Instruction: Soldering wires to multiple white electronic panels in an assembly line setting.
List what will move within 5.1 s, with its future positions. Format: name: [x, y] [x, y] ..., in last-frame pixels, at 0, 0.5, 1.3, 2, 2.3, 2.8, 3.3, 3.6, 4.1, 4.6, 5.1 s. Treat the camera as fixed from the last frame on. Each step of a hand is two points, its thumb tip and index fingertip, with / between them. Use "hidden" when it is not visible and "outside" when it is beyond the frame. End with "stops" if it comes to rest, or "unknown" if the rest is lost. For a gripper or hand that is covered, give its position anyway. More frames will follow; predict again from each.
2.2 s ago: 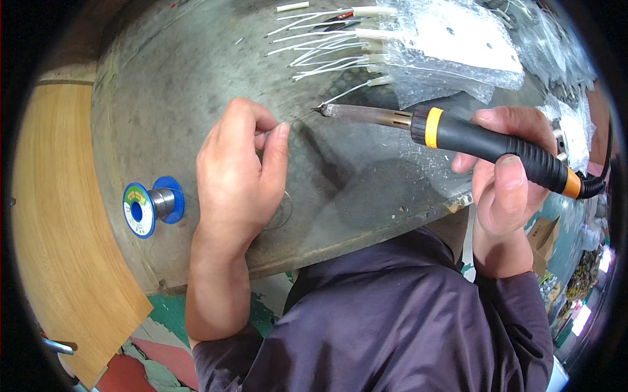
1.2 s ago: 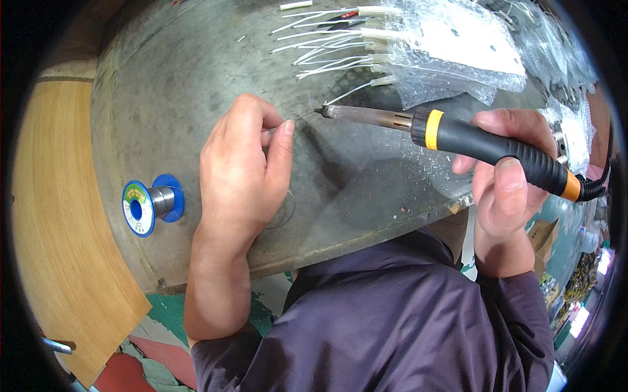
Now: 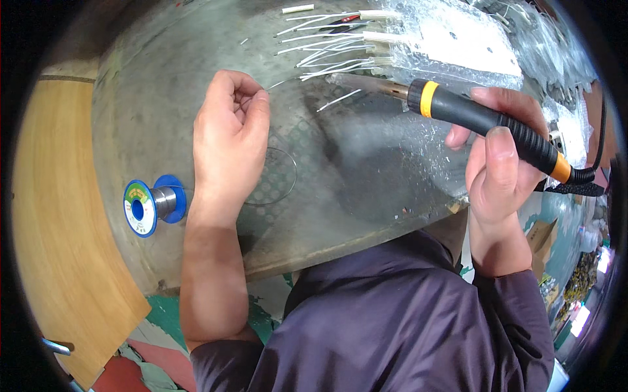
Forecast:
black and yellow soldering iron: [453, 108] [451, 108] [428, 86] [422, 84] [422, 84] [423, 88] [413, 73] [411, 72] [407, 74] [407, 74] [430, 76]
thin silver solder wire: [270, 88] [275, 84] [276, 81] [276, 81] [277, 81] [276, 79] [275, 75] [276, 74] [275, 73] [274, 72] [266, 71]
left hand: [262, 94]/[256, 91] [268, 90]/[263, 89] [268, 88]/[261, 84] [269, 88]/[262, 85] [269, 87]/[263, 85] [269, 86]/[263, 83] [268, 82]/[262, 79] [270, 80]/[262, 79] [268, 79]/[261, 78] [268, 77]/[261, 77] [258, 78]/[249, 76]
right hand: [496, 135]/[474, 87] [499, 133]/[475, 85] [475, 108]/[449, 65] [469, 107]/[446, 63] [469, 107]/[445, 64] [471, 110]/[447, 65] [459, 89]/[434, 54] [463, 88]/[434, 49] [459, 86]/[432, 51] [461, 85]/[434, 49] [483, 91]/[457, 55]

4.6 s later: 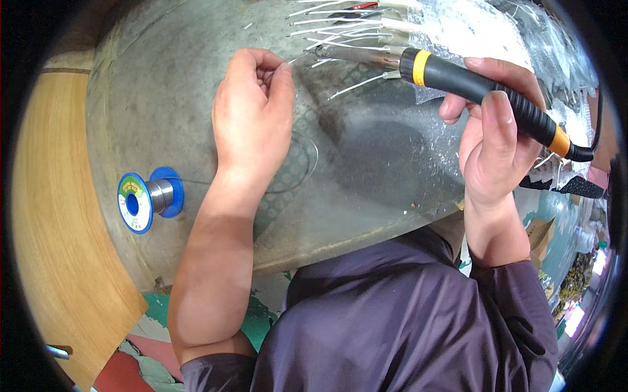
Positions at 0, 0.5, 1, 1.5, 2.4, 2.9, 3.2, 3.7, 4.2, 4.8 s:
black and yellow soldering iron: [446, 77] [468, 83] [469, 82] [457, 78] [459, 79] [461, 80] [460, 81] [451, 79] [456, 81] [454, 84]
thin silver solder wire: [291, 62] [283, 60] [249, 52] [295, 59] [293, 60] [292, 58] [285, 61] [292, 62] stops
left hand: [285, 67]/[276, 66] [274, 67]/[263, 64] [238, 60]/[232, 72] [288, 62]/[278, 68] [287, 62]/[277, 67] [285, 60]/[276, 67] [279, 64]/[274, 67] [283, 65]/[278, 69] stops
right hand: [501, 98]/[473, 56] [520, 106]/[495, 65] [522, 112]/[491, 60] [517, 116]/[482, 58] [519, 118]/[486, 60] [523, 120]/[490, 62] [519, 118]/[490, 61] [503, 114]/[478, 59] [507, 114]/[478, 62] [500, 111]/[475, 65]

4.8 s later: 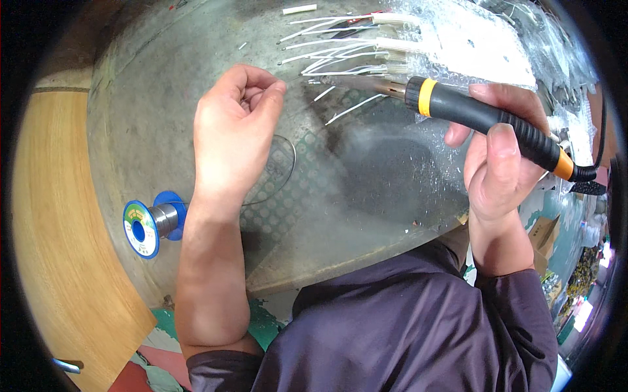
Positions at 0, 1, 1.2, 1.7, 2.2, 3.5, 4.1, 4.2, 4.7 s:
right hand: [498, 133]/[472, 79] [494, 126]/[468, 74] [492, 128]/[466, 75] [480, 126]/[474, 88] [478, 124]/[472, 82] [500, 143]/[482, 91] [505, 140]/[478, 83] [505, 140]/[478, 82] [493, 135]/[467, 79]

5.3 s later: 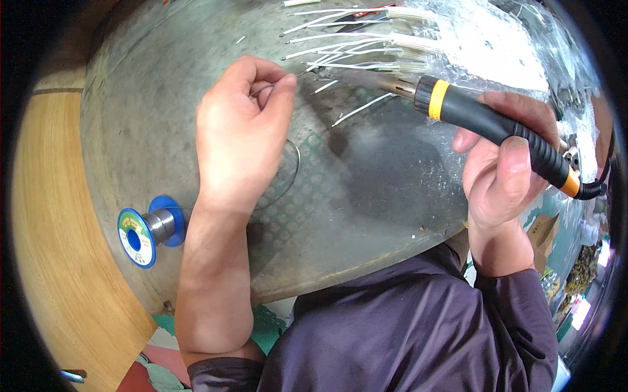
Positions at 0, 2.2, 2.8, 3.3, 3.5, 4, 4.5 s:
black and yellow soldering iron: [456, 107] [600, 245] hidden hidden [602, 189] stops
thin silver solder wire: [297, 74] [369, 163] [548, 163] [512, 162] [510, 156] [514, 160] [516, 159]
left hand: [286, 82]/[281, 83] [320, 196]/[313, 160] [537, 169]/[545, 174] [501, 161]/[514, 166] [497, 155]/[511, 161] [505, 156]/[515, 162] [505, 157]/[517, 163]

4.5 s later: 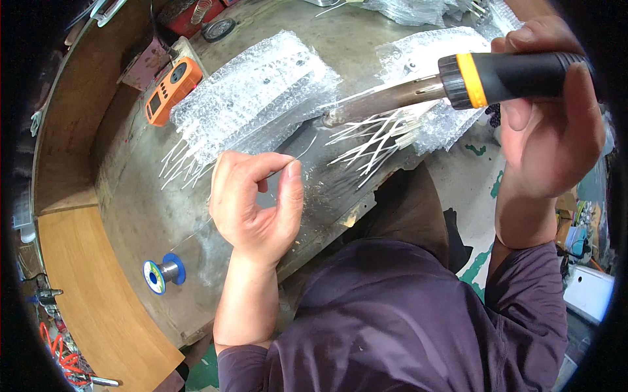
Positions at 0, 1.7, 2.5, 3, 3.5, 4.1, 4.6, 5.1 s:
black and yellow soldering iron: [478, 79] [459, 67] [465, 72] [484, 86] [478, 85] [483, 88] [494, 99] [490, 100]
thin silver solder wire: [298, 158] hidden [301, 131] [328, 138] [326, 133] [325, 134] [325, 146] [327, 145]
right hand: [585, 81]/[521, 29] [546, 64]/[483, 30] [561, 71]/[512, 29] [566, 88]/[520, 55] [537, 86]/[490, 51] [540, 92]/[493, 56] [580, 113]/[528, 64] [581, 115]/[525, 67]

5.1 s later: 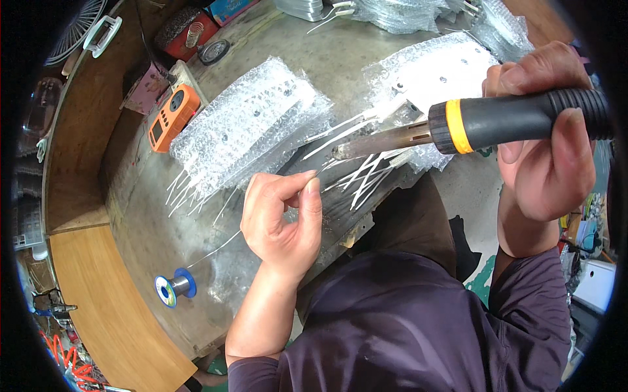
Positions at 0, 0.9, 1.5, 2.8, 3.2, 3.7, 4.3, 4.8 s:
black and yellow soldering iron: [475, 123] [474, 135] [438, 139] [430, 150] [418, 151] [422, 152] [427, 149] [439, 150]
thin silver solder wire: [319, 171] [295, 172] [310, 179] [310, 189] [310, 182] stops
left hand: [313, 180]/[309, 178] [292, 183]/[285, 179] [306, 186]/[299, 187] [298, 192]/[295, 198] [305, 189]/[296, 194] stops
right hand: [580, 131]/[515, 81] [579, 140]/[516, 83] [513, 143]/[473, 83] [497, 160]/[457, 98] [469, 157]/[434, 107] [479, 158]/[441, 100] [487, 154]/[455, 99] [503, 157]/[469, 110]

